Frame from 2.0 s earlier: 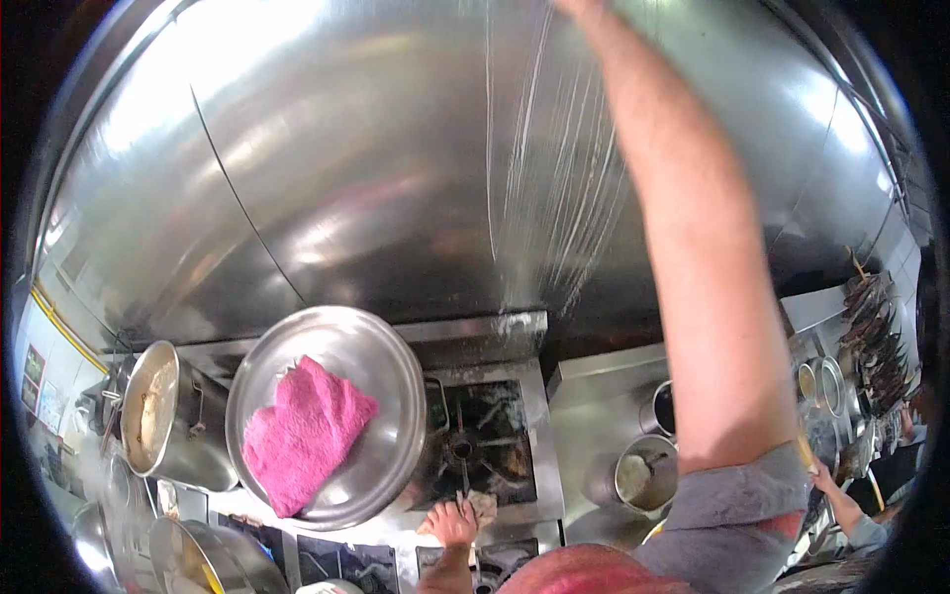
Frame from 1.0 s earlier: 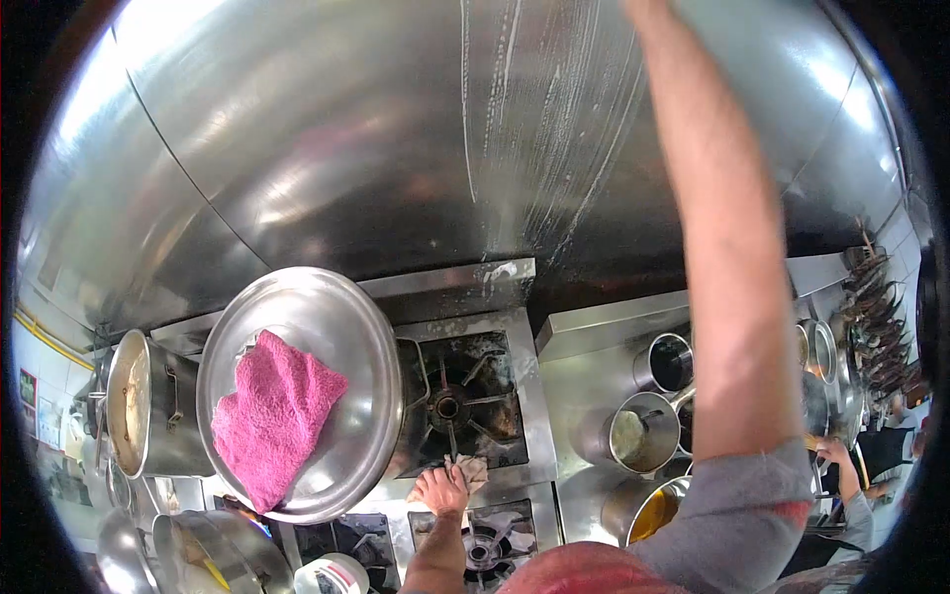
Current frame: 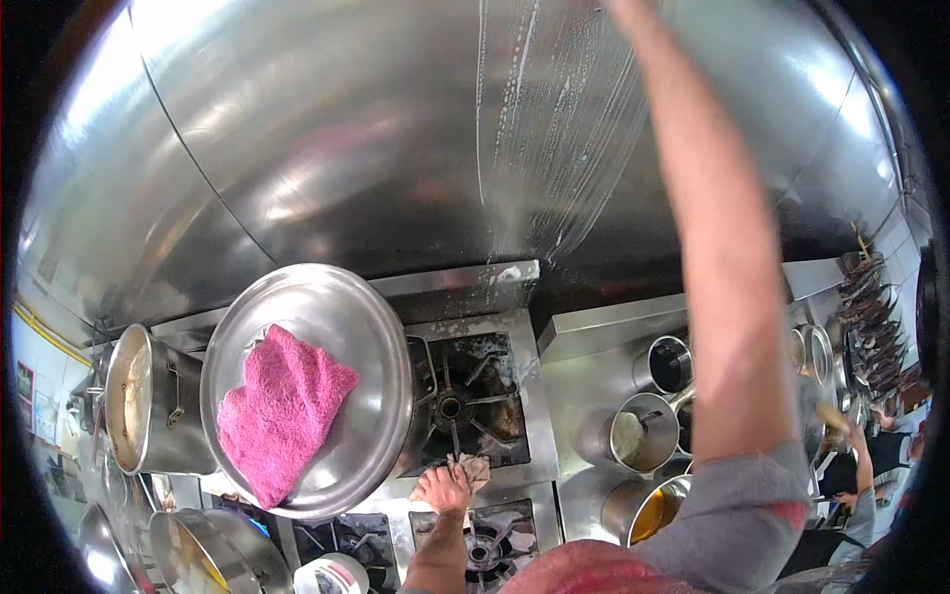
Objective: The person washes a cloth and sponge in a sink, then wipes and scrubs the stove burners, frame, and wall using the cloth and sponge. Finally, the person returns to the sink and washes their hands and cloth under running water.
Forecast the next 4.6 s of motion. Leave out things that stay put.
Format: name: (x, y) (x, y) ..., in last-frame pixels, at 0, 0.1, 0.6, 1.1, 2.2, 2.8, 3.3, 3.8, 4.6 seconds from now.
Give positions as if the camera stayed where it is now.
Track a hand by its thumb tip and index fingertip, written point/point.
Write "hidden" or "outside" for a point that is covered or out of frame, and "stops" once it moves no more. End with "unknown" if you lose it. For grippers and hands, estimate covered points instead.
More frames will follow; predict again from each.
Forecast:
blue-green soapy sponge: hidden (616, 110) outside hidden (626, 78) (530, 173) (484, 48) (466, 189) hidden
right hand: outside (579, 107)/(615, 87) outside unknown

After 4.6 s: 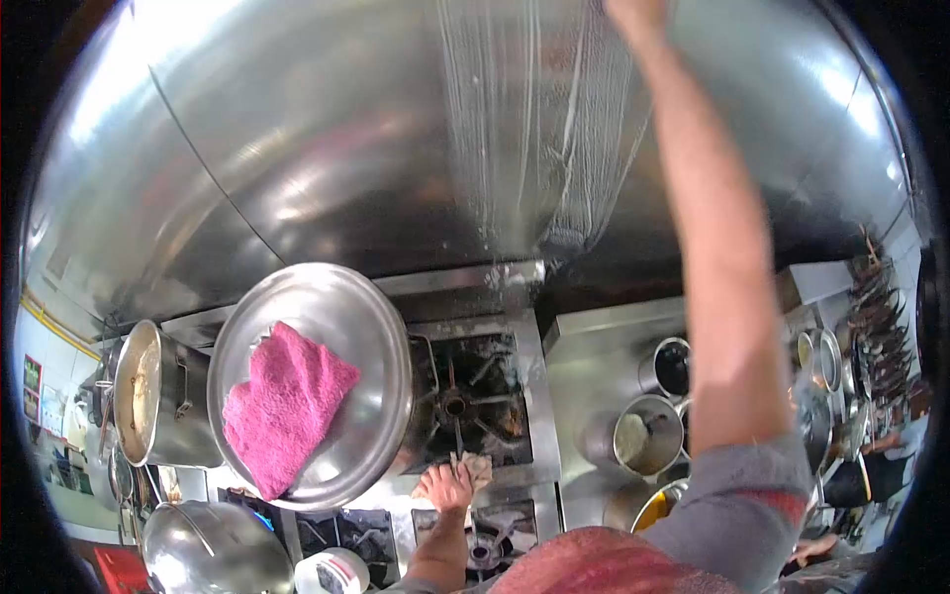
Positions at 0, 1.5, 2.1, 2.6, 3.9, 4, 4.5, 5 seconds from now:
blue-green soapy sponge: hidden hidden (532, 193) (500, 212) (326, 586) stops
pink towel: (287, 404) (287, 404) (287, 404) (287, 404) (281, 407) (280, 408) (540, 165) (477, 80)
right hand: (617, 11)/outside (590, 58)/(617, 32) (555, 167)/(545, 165) (539, 222)/(535, 192) (265, 425)/(254, 396) (264, 423)/(253, 396) (584, 141)/(544, 113) (445, 99)/(476, 49)

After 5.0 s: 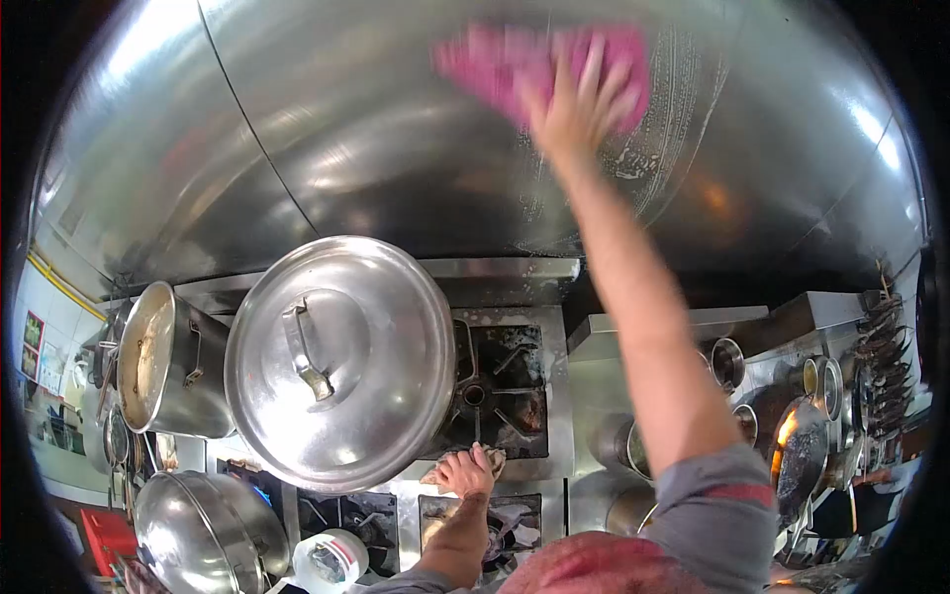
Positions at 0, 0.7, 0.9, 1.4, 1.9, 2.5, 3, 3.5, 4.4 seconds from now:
pink towel: (549, 74) (604, 145) (613, 158) outside (661, 66) outside (552, 164) (605, 141) (710, 107)

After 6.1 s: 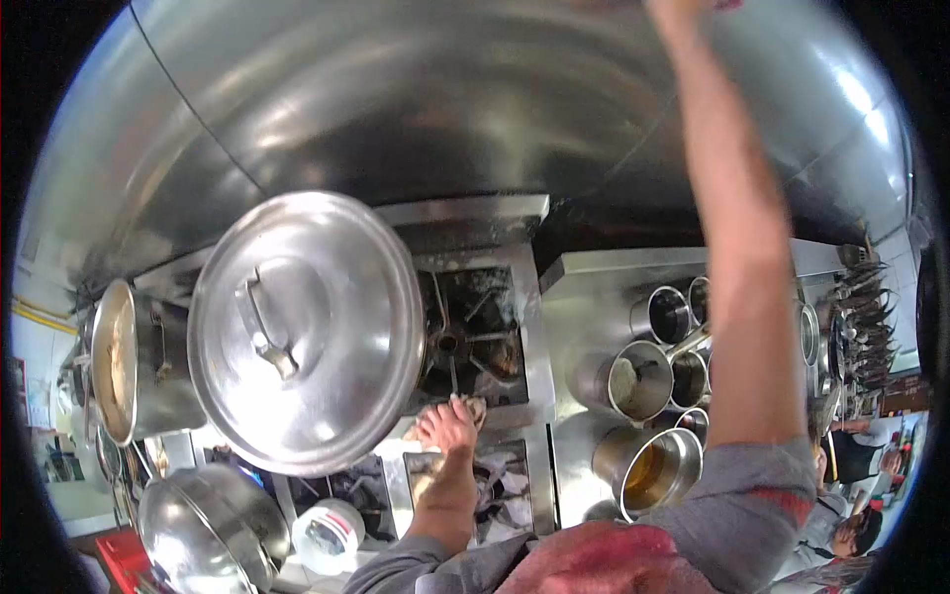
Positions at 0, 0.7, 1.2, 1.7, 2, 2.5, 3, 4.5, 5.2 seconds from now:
pink towel: hidden (531, 216) (449, 232) (489, 214) (518, 195) (285, 320) stops
beige stained rag: (457, 416) (457, 416) (457, 416) (457, 416) (457, 416) (449, 431) (496, 408) (433, 226) (450, 236)

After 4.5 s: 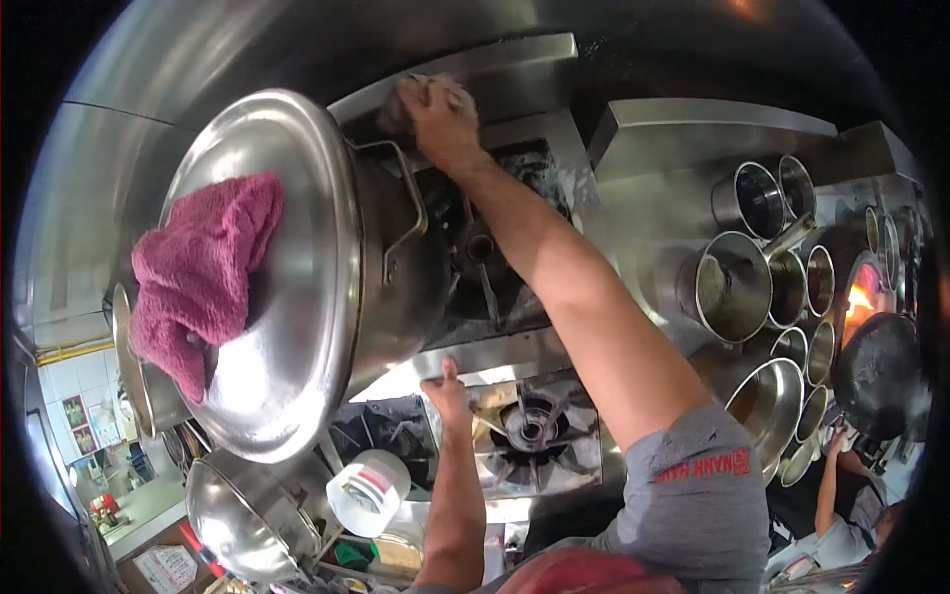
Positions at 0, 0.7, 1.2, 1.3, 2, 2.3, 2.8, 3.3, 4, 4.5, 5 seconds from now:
beige stained rag: (425, 104) (452, 112) (566, 166) (573, 172) (577, 226) (446, 151) (421, 95) (463, 95) (591, 303) (532, 347) (642, 307)
left hand: (448, 355)/(440, 365) (437, 358)/(436, 370) (443, 353)/(441, 369) (442, 352)/(445, 364) (442, 351)/(444, 359) (441, 349)/(448, 368) (440, 355)/(434, 366) (438, 354)/(434, 366) (435, 347)/(440, 358) (430, 346)/(442, 362) (425, 349)/(438, 356)
right hand: (431, 109)/(422, 88) (453, 133)/(440, 125) (553, 172)/(548, 154) (567, 200)/(565, 183) (563, 234)/(557, 217) (453, 161)/(449, 148) (433, 105)/(412, 84) (478, 114)/(469, 96) (586, 335)/(582, 314) (518, 381)/(537, 346) (617, 316)/(637, 307)

